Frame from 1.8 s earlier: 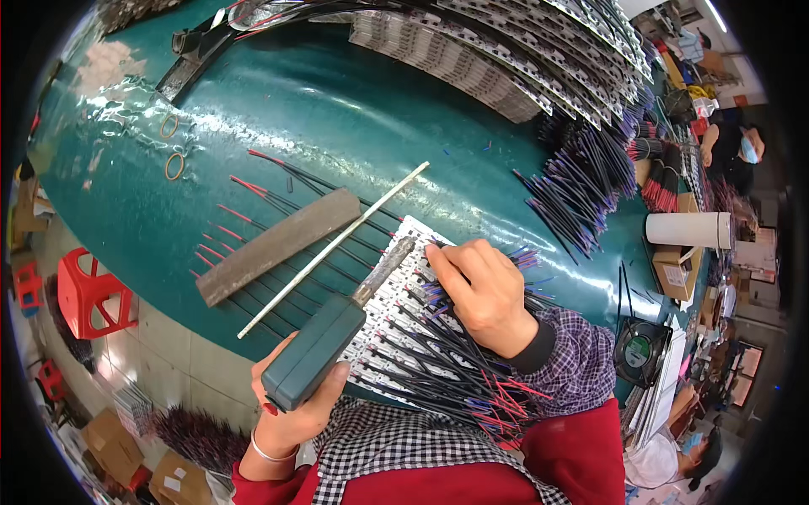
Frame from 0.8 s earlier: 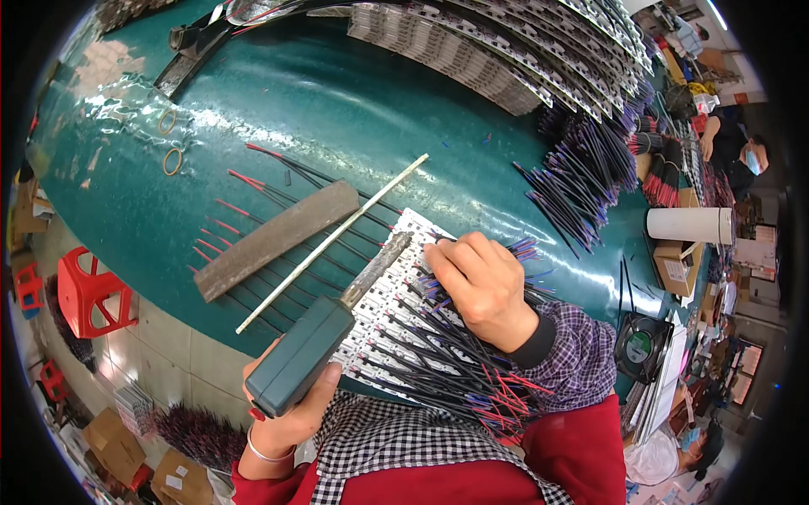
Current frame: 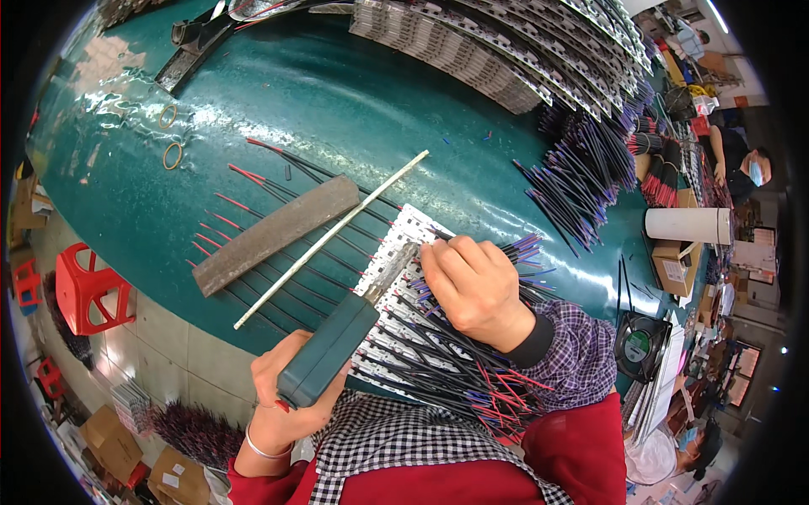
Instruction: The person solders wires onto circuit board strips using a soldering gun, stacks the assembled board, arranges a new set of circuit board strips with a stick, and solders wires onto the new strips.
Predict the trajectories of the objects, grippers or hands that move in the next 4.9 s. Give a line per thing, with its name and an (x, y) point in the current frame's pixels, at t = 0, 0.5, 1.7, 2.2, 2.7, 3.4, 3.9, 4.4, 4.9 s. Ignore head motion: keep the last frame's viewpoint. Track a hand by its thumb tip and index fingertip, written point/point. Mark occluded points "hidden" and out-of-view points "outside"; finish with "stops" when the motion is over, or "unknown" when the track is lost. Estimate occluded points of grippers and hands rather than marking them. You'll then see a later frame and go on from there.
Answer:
dark green soldering gun: (338, 338) (327, 339) (327, 350) (328, 351) (326, 354) (310, 365) (299, 361) (322, 360) (316, 367)
bunch of purple-tipped black wires: (512, 252) (512, 249) (517, 275) (517, 276) (516, 277) (512, 279) stops
left hand: (343, 366)/(332, 354) (340, 368)/(329, 345) (335, 371)/(326, 351) (332, 374)/(324, 358) (329, 373)/(322, 357) (322, 387)/(312, 369) (315, 385)/(300, 360) (327, 381)/(317, 364) (325, 387)/(320, 374)
right hand: (436, 277)/(433, 252) (446, 276)/(437, 250) (443, 288)/(426, 258) (436, 288)/(428, 259) (437, 293)/(426, 261) (430, 295)/(423, 265) (435, 291)/(418, 253) (431, 304)/(413, 274) (425, 299)/(418, 275)

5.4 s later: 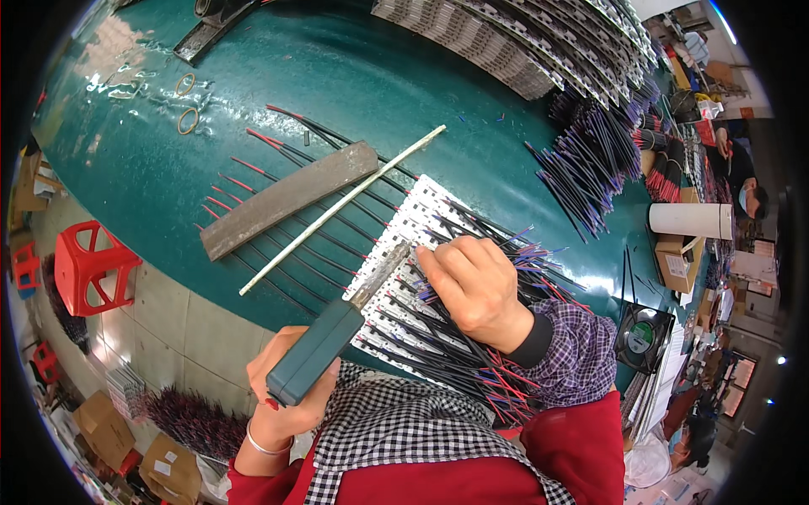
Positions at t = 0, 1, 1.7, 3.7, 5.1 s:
dark green soldering gun: (326, 341) (301, 347) (324, 349) (80, 399) (322, 357)
bunch of purple-tipped black wires: (518, 260) (520, 264) (518, 275) (511, 276) (502, 281)
left hand: (329, 360)/(322, 344) (318, 373)/(304, 344) (331, 369)/(325, 349) (89, 415)/(77, 372) (327, 378)/(319, 360)
right hand: (439, 282)/(424, 250) (443, 279)/(426, 233) (432, 284)/(423, 258) (430, 296)/(426, 272) (424, 299)/(410, 273)

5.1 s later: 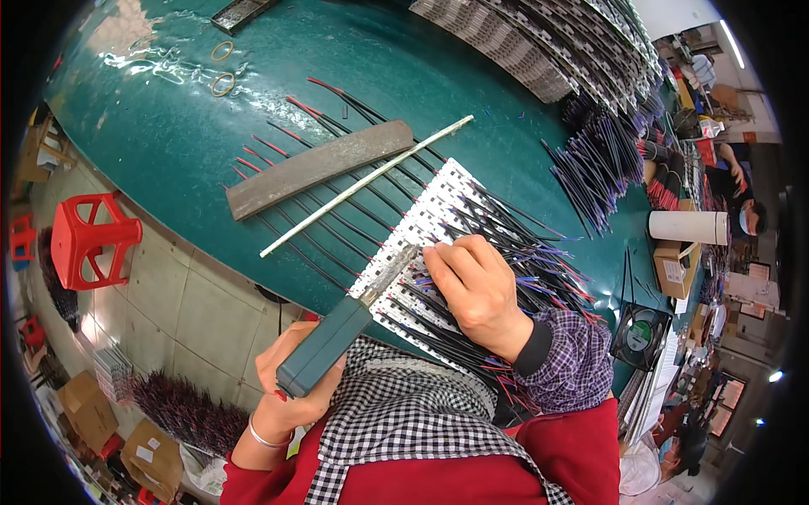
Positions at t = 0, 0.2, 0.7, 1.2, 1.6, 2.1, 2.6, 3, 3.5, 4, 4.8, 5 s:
dark green soldering gun: (335, 335) (336, 338) (322, 344) (337, 340) (307, 347) (305, 346) (317, 346) (327, 347) (307, 351) (321, 349) (320, 350) (326, 345)
bunch of purple-tipped black wires: (518, 264) (518, 264) (517, 264) (515, 281) (516, 282) (519, 286) (519, 287) (518, 286) (517, 286) (515, 282) stops
left hand: (338, 357)/(333, 337) (336, 360)/(331, 343) (328, 360)/(325, 345) (334, 362)/(326, 344) (321, 373)/(312, 350) (318, 372)/(307, 347) (325, 370)/(317, 346) (329, 367)/(323, 352) (319, 374)/(311, 359) (327, 366)/(323, 350) (324, 369)/(319, 353) (329, 365)/(322, 344)
right hand: (442, 280)/(431, 251) (438, 279)/(434, 251) (438, 281)/(433, 253) (435, 286)/(432, 255) (434, 285)/(431, 260) (449, 285)/(424, 247) (437, 291)/(422, 261) (436, 293)/(421, 263) (435, 289)/(422, 262) (436, 285)/(422, 263) (429, 293)/(417, 266) (431, 291)/(420, 264)

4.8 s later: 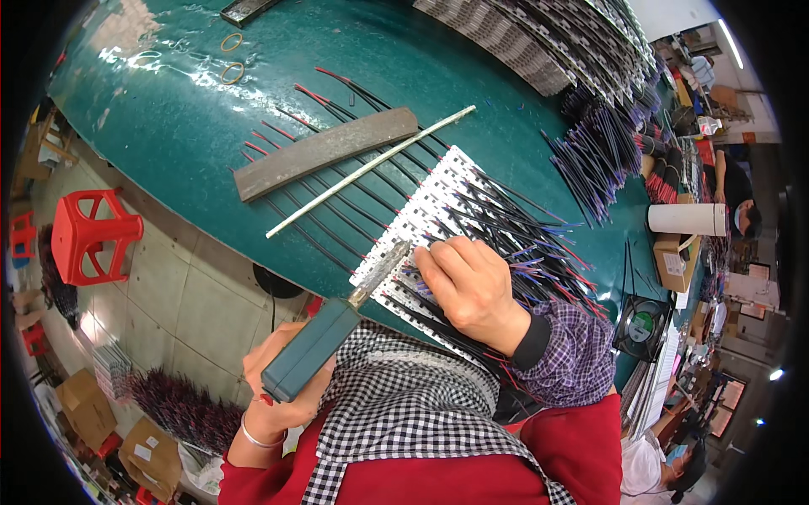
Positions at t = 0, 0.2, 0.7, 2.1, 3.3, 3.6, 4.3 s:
dark green soldering gun: (322, 338) (329, 333) (306, 338) (312, 346) (318, 347) (322, 348) (297, 357)
bunch of purple-tipped black wires: (516, 269) (515, 267) (516, 269) (513, 278) (509, 281) stops
left hand: (326, 358)/(322, 341) (331, 354)/(324, 332) (319, 365)/(312, 345) (322, 367)/(313, 346) (325, 364)/(318, 344) (327, 365)/(317, 341) (314, 377)/(306, 358)
right hand: (432, 280)/(421, 252) (435, 278)/(424, 251) (432, 273)/(430, 256) (442, 283)/(418, 256) (431, 287)/(419, 263) (431, 286)/(417, 262) (423, 290)/(419, 268)

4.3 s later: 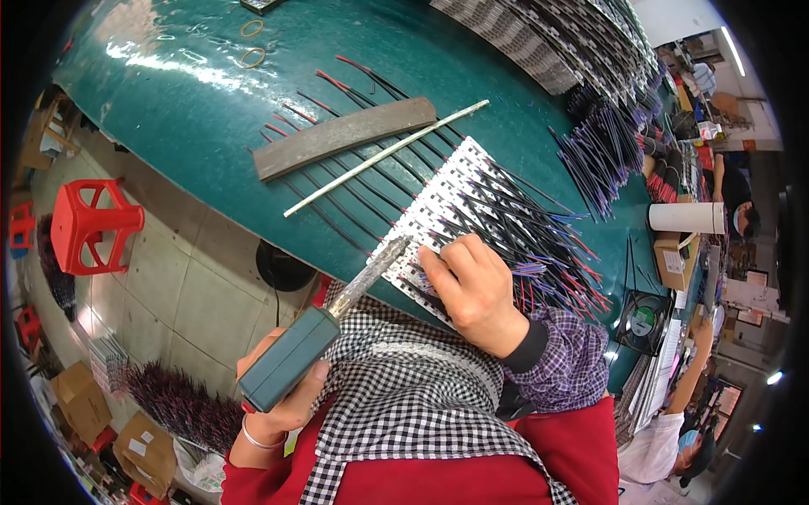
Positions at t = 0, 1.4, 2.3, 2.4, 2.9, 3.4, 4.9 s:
dark green soldering gun: (303, 347) (329, 345) (319, 351) (322, 350) (332, 350) (307, 350) (299, 348)
right hand: (435, 278)/(432, 256) (439, 285)/(423, 258) (435, 286)/(422, 260) (434, 286)/(421, 260) (420, 290)/(416, 265) (425, 292)/(420, 265) (435, 285)/(422, 256)

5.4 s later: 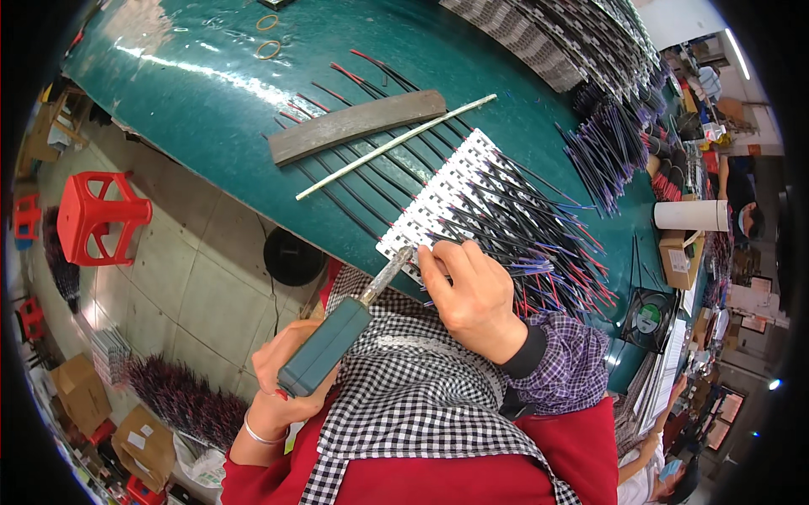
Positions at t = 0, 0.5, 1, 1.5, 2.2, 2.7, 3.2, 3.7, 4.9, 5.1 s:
dark green soldering gun: (334, 335) (312, 338) (296, 337) (313, 343) (318, 333) (299, 338) (313, 340) (287, 326) (377, 142) (358, 117)
bunch of purple-tipped black wires: (520, 268) (518, 270) (515, 276) (511, 274) (505, 266) (504, 265) (501, 268) (500, 268) hidden hidden
left hand: (334, 353)/(330, 335) (324, 362)/(316, 341) (317, 370)/(301, 330) (321, 365)/(312, 345) (310, 360)/(303, 339) (306, 362)/(297, 344) (314, 367)/(304, 344) (308, 363)/(299, 342) (338, 155)/(349, 130) (318, 134)/(331, 109)
right hand: (437, 272)/(425, 249) (434, 273)/(427, 250) (439, 283)/(424, 246) (436, 281)/(416, 258) (424, 281)/(420, 258) (425, 284)/(420, 260) (422, 288)/(419, 262) (421, 289)/(419, 263) (474, 275)/(456, 238) (489, 285)/(473, 250)

